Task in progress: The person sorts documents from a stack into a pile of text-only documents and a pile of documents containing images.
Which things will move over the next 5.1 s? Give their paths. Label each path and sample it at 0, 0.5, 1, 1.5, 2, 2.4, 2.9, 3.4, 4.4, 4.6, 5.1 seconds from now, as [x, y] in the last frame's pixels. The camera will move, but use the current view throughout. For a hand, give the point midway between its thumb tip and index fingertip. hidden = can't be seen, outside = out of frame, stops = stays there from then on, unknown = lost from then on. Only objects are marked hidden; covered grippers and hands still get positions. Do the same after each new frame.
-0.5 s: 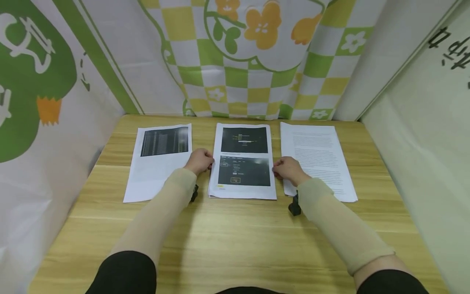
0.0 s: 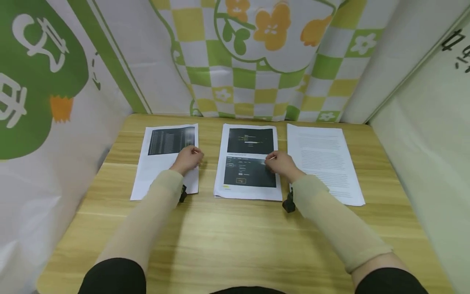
printed document with one dark image: [168, 160] [168, 160] [168, 160] [168, 160] [168, 160] [166, 160] [170, 165] [176, 164] [208, 153] [216, 154] [233, 157]
left hand: [206, 153] [172, 150] [144, 155] [139, 158] [143, 157] [140, 159] [146, 163] [151, 162] [181, 151] [189, 151] [206, 152]
right hand: [269, 160] [237, 160] [213, 163] [200, 167] [200, 165] [196, 166] [202, 163] [212, 164] [243, 164] [251, 164] [268, 168]

